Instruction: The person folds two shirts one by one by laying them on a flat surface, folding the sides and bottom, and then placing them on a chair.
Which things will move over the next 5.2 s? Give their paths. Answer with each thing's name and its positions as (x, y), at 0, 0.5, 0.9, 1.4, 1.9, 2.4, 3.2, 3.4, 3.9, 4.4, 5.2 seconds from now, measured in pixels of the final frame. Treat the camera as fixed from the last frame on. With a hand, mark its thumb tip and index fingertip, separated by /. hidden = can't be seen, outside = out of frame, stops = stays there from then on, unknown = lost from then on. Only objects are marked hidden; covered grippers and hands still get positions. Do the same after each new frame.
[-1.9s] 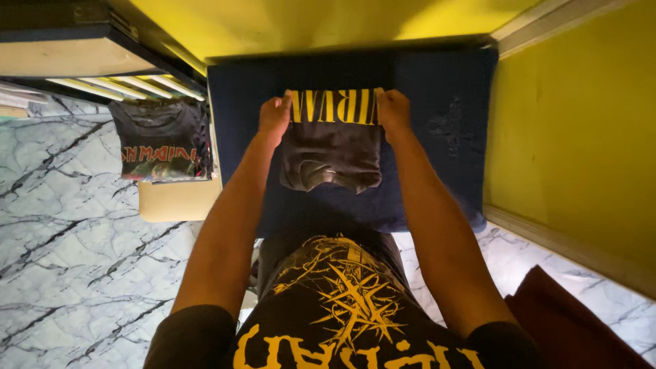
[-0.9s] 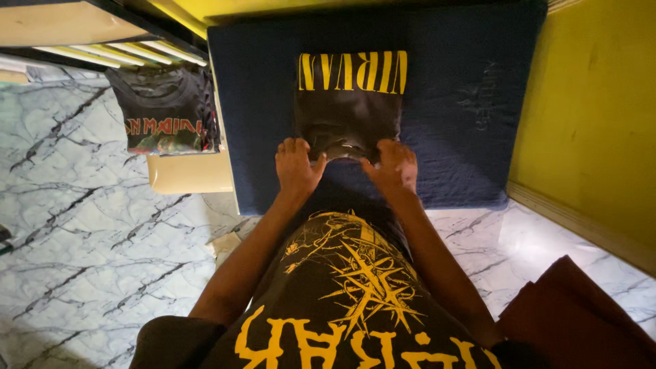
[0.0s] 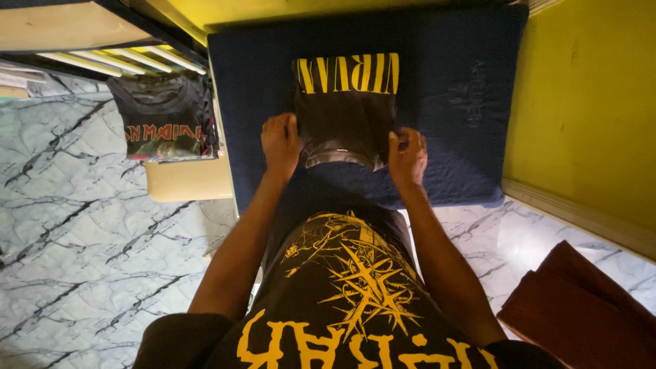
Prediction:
dark Nirvana T-shirt with yellow lettering: (345, 109) (346, 109) (345, 108) (344, 107) (345, 102) (348, 101) (355, 106) (356, 109) (344, 105) (337, 131) (298, 160)
left hand: (294, 118)/(293, 117) (292, 105)/(284, 100) (285, 83)/(287, 86) (296, 53)/(298, 65) (302, 111)/(293, 117) (337, 107)/(342, 92) (395, 78)/(407, 73) (405, 71)/(422, 55) (303, 141)/(289, 139) (282, 143)/(275, 143) (247, 132)/(243, 129)
right hand: (392, 135)/(400, 133) (400, 100)/(402, 102) (398, 57)/(396, 64) (393, 49)/(393, 58) (390, 110)/(402, 114) (388, 139)/(403, 136) (392, 156)/(398, 160) (395, 154)/(405, 153) (379, 147)/(399, 143) (337, 198)/(343, 202) (313, 112)/(309, 104)

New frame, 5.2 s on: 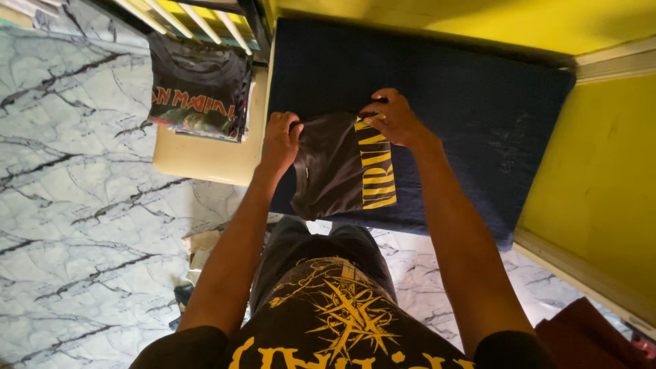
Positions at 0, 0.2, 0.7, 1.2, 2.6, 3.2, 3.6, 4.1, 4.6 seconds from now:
dark Nirvana T-shirt with yellow lettering: (343, 164) (342, 164) (341, 162) (339, 162) (338, 161) (338, 151) (337, 150) (340, 156) (339, 162)
left hand: (301, 125)/(298, 120) (298, 119)/(295, 118) (295, 116)/(294, 119) (269, 159)/(255, 164) (311, 219)/(303, 228) (317, 215)/(301, 211) (309, 217)/(301, 211) (301, 213)/(293, 215) (315, 196)/(317, 203)
right hand: (370, 122)/(367, 113) (366, 117)/(365, 113) (358, 115)/(359, 116) (366, 116)/(378, 95) (322, 132)/(326, 114) (355, 214)/(347, 207) (360, 215)/(356, 208) (360, 217)/(358, 209) (328, 133)/(328, 108)

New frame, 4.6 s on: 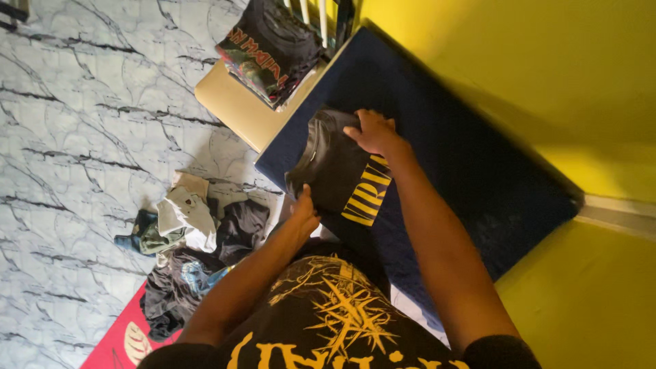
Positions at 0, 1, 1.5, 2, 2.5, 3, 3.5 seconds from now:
dark Nirvana T-shirt with yellow lettering: (343, 171) (245, 87) (273, 50) stops
left hand: (307, 185)/(305, 195) (199, 25)/(190, 18) outside (226, 21)/outside (248, 51)/(254, 30) (197, 81)/(192, 56) (143, 181)/(126, 167)
right hand: (347, 132)/(359, 113) (258, 77)/(272, 71) (280, 38)/(297, 47) (281, 65)/(304, 68) (239, 54)/(261, 43) (212, 88)/(226, 74) (173, 173)/(177, 159)

